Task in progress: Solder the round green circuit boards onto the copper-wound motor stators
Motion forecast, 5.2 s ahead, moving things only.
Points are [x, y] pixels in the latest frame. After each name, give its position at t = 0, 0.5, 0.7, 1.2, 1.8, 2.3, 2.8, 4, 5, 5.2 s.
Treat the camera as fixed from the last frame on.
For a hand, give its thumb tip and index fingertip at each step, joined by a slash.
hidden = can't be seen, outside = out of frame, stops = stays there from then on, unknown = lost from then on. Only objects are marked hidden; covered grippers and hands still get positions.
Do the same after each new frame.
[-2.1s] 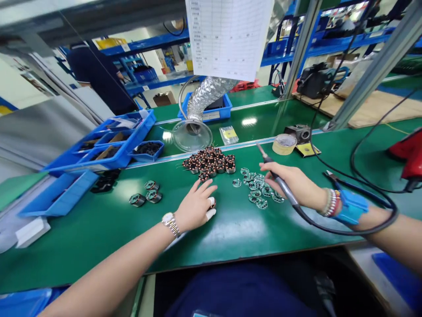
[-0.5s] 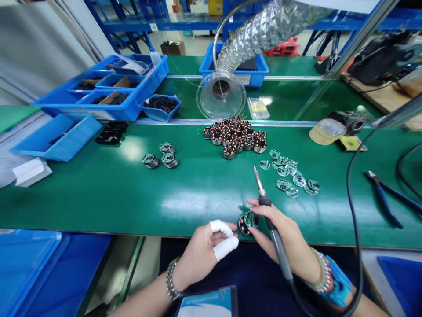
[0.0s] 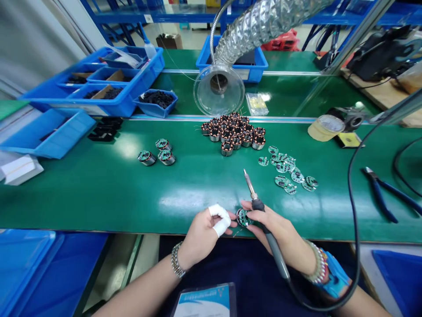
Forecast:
soldering iron: [265, 225] [264, 223] [263, 223] [259, 213] [261, 214] [296, 237] [298, 246] [264, 221] stops
right hand: [253, 227]/[244, 218] [252, 225]/[245, 216] [252, 227]/[244, 216] [245, 212]/[238, 208] [247, 214]/[241, 207] [278, 233]/[266, 218] [274, 237]/[259, 230] [248, 223]/[241, 208] stops

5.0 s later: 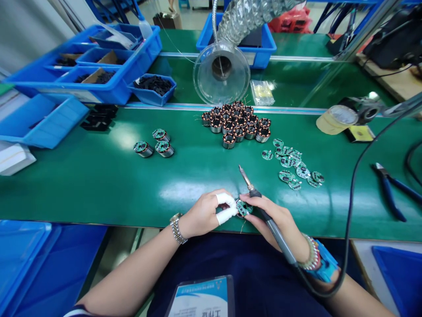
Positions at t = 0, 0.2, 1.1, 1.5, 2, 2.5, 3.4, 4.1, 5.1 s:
soldering iron: [266, 215] [266, 214] [302, 257] [300, 256] [300, 255] [264, 212] [260, 207] [259, 211] [313, 219]
copper-wound motor stator: [242, 210] [242, 209] [244, 209] [243, 209] [243, 209] [243, 210] [244, 217] [243, 218] [244, 215]
round green circuit board: [243, 208] [243, 207] [245, 207] [245, 207] [244, 206] [243, 209] [245, 216] [244, 217] [246, 213]
left hand: [235, 210]/[235, 213] [235, 212]/[236, 215] [234, 211]/[235, 215] [233, 211]/[235, 215] [233, 211]/[234, 215] [233, 211]/[235, 213] [244, 211]/[240, 214] [246, 213]/[241, 216] [239, 210]/[236, 213]
right hand: [249, 217]/[243, 202] [249, 217]/[243, 202] [283, 244]/[267, 236] [278, 242]/[261, 233] [282, 243]/[264, 235] [251, 217]/[240, 205] [246, 206]/[239, 201] [246, 208]/[237, 206] [294, 216]/[282, 208]

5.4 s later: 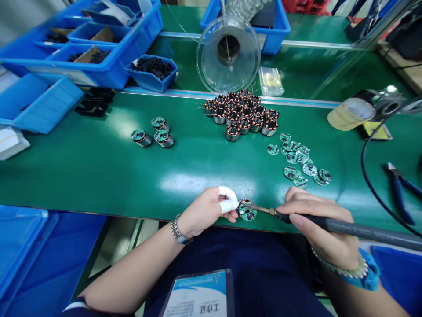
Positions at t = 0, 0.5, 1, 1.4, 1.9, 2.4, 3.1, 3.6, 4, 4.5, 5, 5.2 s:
soldering iron: [318, 223] [316, 222] [322, 216] [308, 239] [313, 240] [311, 227] [275, 216] [273, 216] [270, 216] stops
left hand: [240, 205]/[237, 208] [240, 205]/[237, 208] [240, 205]/[237, 208] [241, 205]/[238, 209] [240, 205]/[238, 209] [241, 205]/[238, 208] [241, 204]/[238, 205] [240, 203]/[237, 204] [236, 204]/[235, 210] [229, 207]/[233, 201] [235, 204]/[236, 208] [233, 204]/[236, 207]
right hand: [289, 216]/[276, 211] [287, 216]/[274, 213] [301, 214]/[291, 196] [282, 230]/[271, 213] [287, 229]/[271, 224] [285, 220]/[282, 207] [252, 216]/[253, 200] [252, 215]/[251, 200] stops

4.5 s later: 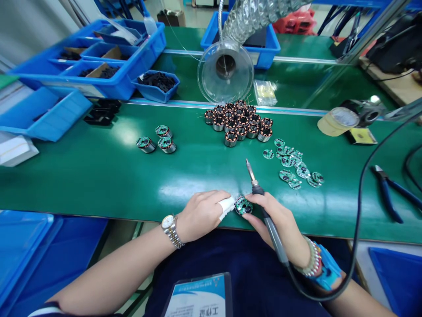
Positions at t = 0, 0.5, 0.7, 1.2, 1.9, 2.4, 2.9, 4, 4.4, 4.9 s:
left hand: [229, 208]/[233, 203] [234, 205]/[235, 209] [233, 205]/[235, 209] [232, 218]/[241, 208] [229, 206]/[239, 192] [232, 202]/[232, 201] [236, 201]/[237, 204] [234, 205]/[230, 208] [234, 199]/[231, 206] [229, 203]/[229, 207]

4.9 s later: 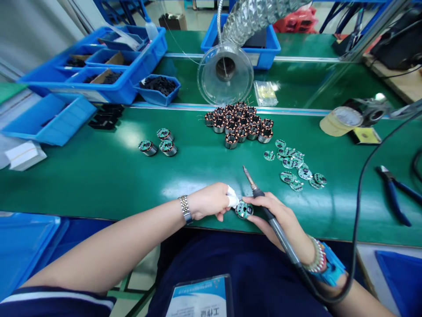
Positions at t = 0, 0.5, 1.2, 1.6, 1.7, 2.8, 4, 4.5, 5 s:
soldering iron: [269, 215] [268, 214] [269, 215] [269, 214] [270, 215] [348, 143] [354, 182] [277, 209] [255, 212]
copper-wound motor stator: [244, 210] [244, 211] [243, 211] [243, 210] [245, 211] [170, 157] stops
round green circuit board: [245, 209] [244, 209] [244, 209] [244, 209] [245, 209] [168, 154] stops
copper-wound motor stator: [231, 141] [231, 141] [231, 141] [231, 141] [231, 141] [231, 141] [231, 141] [231, 141] [237, 207]
round green circuit board: [320, 179] [320, 179] [320, 179] [320, 179] [320, 179] [320, 179] [330, 174] [255, 204] [239, 206]
left hand: [229, 205]/[230, 209] [233, 207]/[230, 206] [231, 215]/[240, 213] [228, 217]/[237, 204] [229, 219]/[239, 203] [223, 168]/[221, 145] [216, 209]/[225, 196] [228, 235]/[241, 232] [233, 209]/[232, 210]
right hand: [251, 217]/[246, 202] [251, 216]/[246, 202] [252, 217]/[248, 204] [252, 218]/[249, 204] [252, 217]/[249, 203] [334, 136]/[334, 135] [322, 180]/[338, 163] [260, 214]/[257, 199] [243, 216]/[235, 204]

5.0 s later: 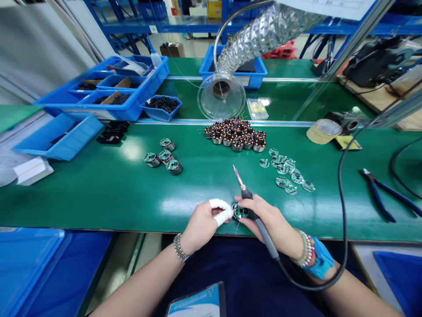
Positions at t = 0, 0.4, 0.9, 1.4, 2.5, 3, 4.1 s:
soldering iron: [255, 214] [255, 214] [261, 211] [249, 207] [287, 224] [287, 223] [260, 210]
left hand: [234, 213]/[234, 215] [217, 209]/[215, 209] [240, 210]/[237, 213] [238, 207]/[235, 210] [235, 210]/[233, 211] [234, 209]/[233, 212] [239, 209]/[241, 211]
right hand: [244, 219]/[236, 208] [245, 219]/[238, 208] [245, 214]/[240, 203] [240, 208]/[232, 201] [268, 221]/[256, 216] [272, 221]/[262, 210] [246, 216]/[241, 200]

